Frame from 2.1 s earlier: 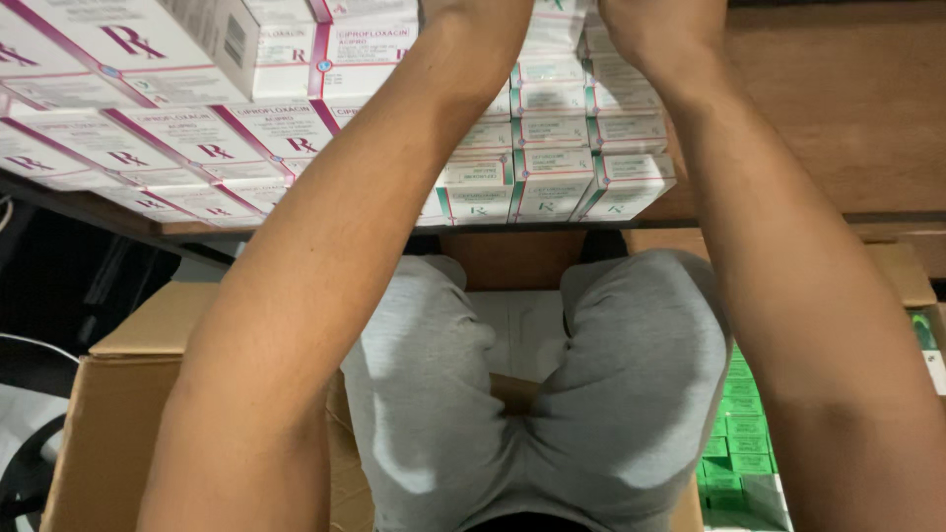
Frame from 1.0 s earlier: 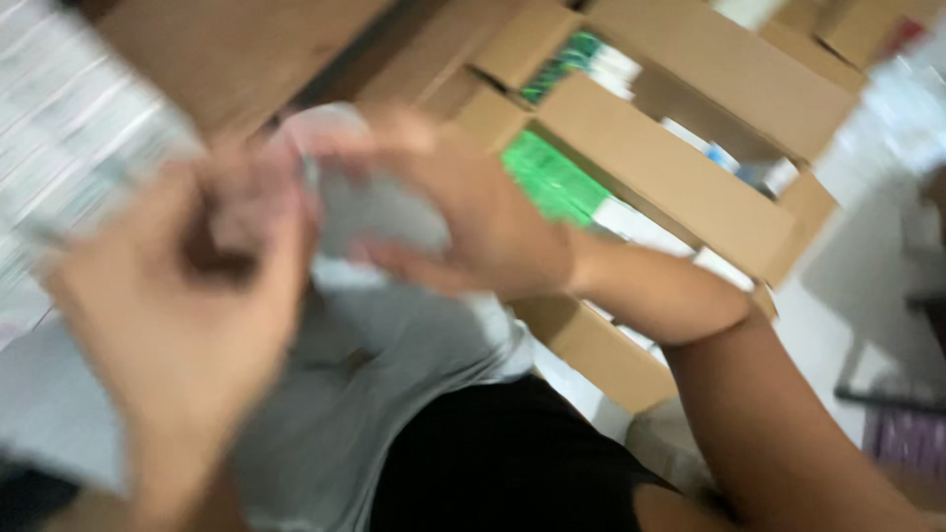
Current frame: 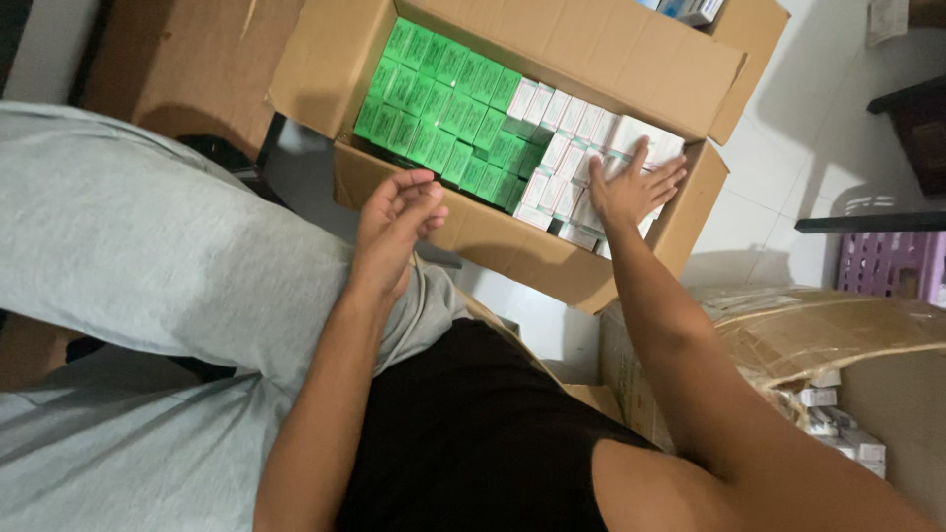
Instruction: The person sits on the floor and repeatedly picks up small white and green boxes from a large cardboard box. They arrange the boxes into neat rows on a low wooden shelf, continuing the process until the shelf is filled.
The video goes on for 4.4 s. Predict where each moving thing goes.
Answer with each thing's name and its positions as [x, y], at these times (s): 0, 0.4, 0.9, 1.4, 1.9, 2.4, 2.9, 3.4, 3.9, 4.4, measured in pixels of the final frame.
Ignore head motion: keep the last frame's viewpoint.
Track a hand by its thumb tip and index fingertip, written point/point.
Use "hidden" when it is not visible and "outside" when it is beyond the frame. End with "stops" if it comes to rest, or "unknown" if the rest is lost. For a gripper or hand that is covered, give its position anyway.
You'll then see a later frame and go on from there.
white and green Rx medicine box: [647, 143] [635, 148] [504, 98] [433, 150] [451, 160] [424, 155] outside hidden hidden hidden
white and green Rx medicine box: [627, 180] [615, 184] [511, 168] [399, 222] [385, 215] [357, 196] outside hidden hidden hidden
left hand: [434, 193]/[430, 177] [448, 202]/[441, 179] [490, 254]/[442, 156] [440, 238]/[418, 170] [434, 226]/[426, 184] [410, 200]/[385, 162] outside unknown
right hand: [592, 162]/[649, 139] [589, 163]/[642, 128] [550, 111]/[515, 106] [485, 173]/[443, 114] [487, 127]/[453, 127] [451, 202]/[454, 121] [66, 160]/outside unknown

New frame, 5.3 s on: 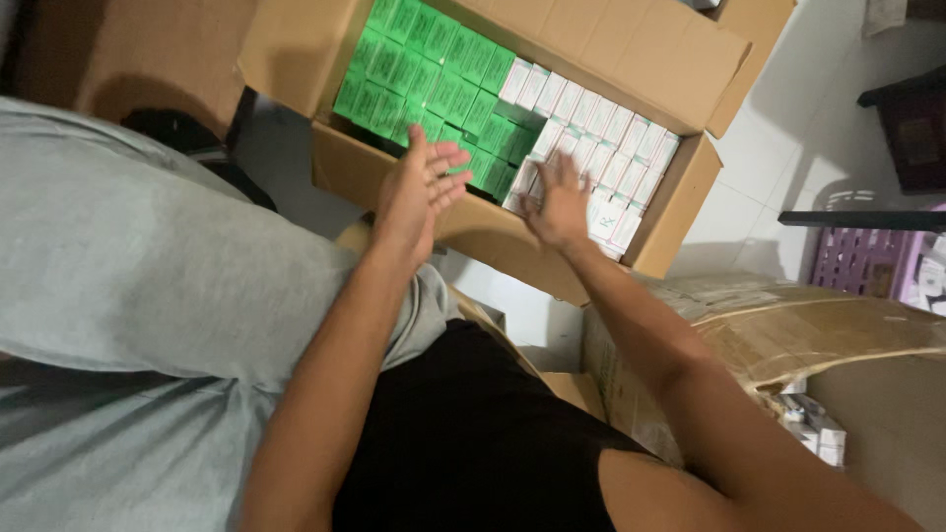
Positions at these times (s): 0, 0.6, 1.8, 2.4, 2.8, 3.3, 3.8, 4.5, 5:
white and green Rx medicine box: [602, 219] [589, 209] [412, 144] [391, 145] [440, 125] [416, 120] [427, 120] [436, 127] [442, 133]
white and green Rx medicine box: hidden hidden [538, 165] [524, 173] [508, 155] [497, 157] [491, 175] [510, 161] [515, 164]
left hand: [417, 140]/[461, 155] [452, 150]/[461, 152] [438, 159]/[422, 131] [416, 168]/[387, 132] [432, 156]/[407, 116] [444, 174]/[422, 111] [451, 179]/[418, 119] [466, 192]/[440, 136] [468, 198]/[446, 141]
right hand: [523, 206]/[546, 167] [570, 210]/[595, 173] [517, 187]/[533, 160] [542, 173]/[545, 129] [532, 119]/[511, 76] [518, 107]/[493, 82] [465, 142]/[475, 77] [488, 119]/[497, 67] [488, 117]/[491, 82]

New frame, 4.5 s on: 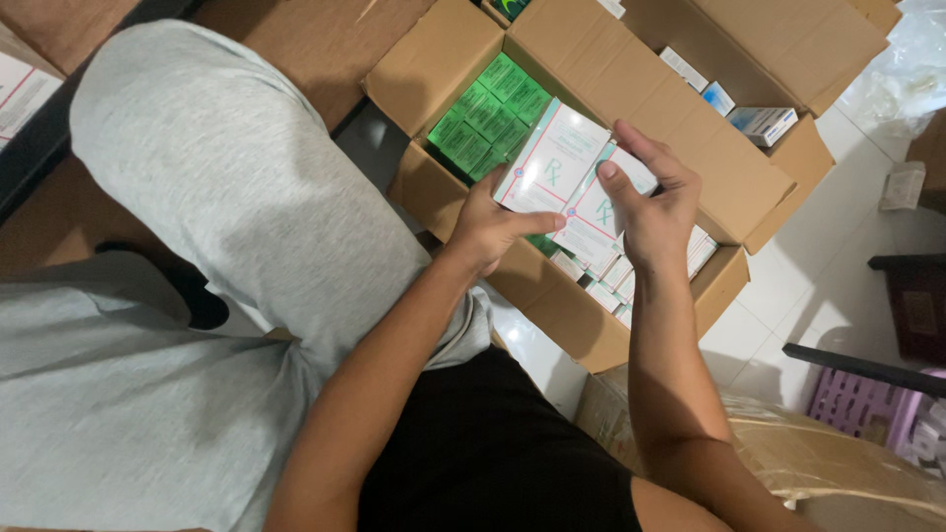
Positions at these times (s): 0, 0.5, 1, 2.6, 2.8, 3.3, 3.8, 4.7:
white and green Rx medicine box: [553, 163] [557, 168] [536, 149] outside hidden hidden hidden hidden
white and green Rx medicine box: [606, 207] [611, 210] [601, 180] outside hidden hidden hidden hidden
white and green Rx medicine box: hidden hidden hidden [268, 18] outside hidden hidden hidden
left hand: [559, 222]/[547, 172] [561, 228]/[552, 177] [550, 209]/[542, 173] outside unknown
right hand: [600, 167]/[620, 129] [602, 165]/[614, 139] [593, 191]/[613, 168] [254, 78]/outside unknown

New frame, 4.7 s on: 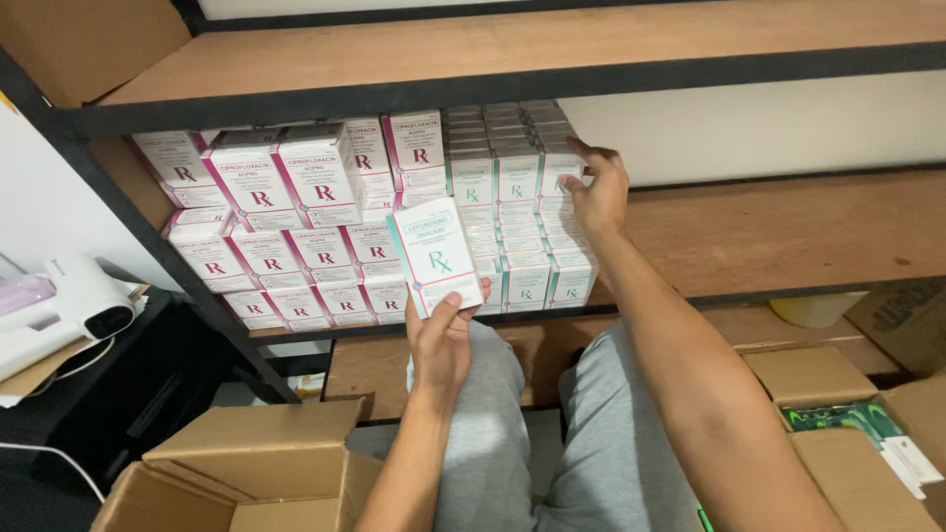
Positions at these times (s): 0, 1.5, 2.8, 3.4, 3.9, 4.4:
white and green Rx medicine box: [436, 256] [520, 179] hidden hidden hidden hidden
left hand: [457, 294]/[447, 258] [445, 291]/[414, 271] [772, 439]/[779, 438] [772, 448]/[779, 442] [768, 448]/[775, 440] [763, 449]/[770, 441]
right hand: [561, 180]/[570, 136] [488, 204]/[491, 159] outside outside outside outside

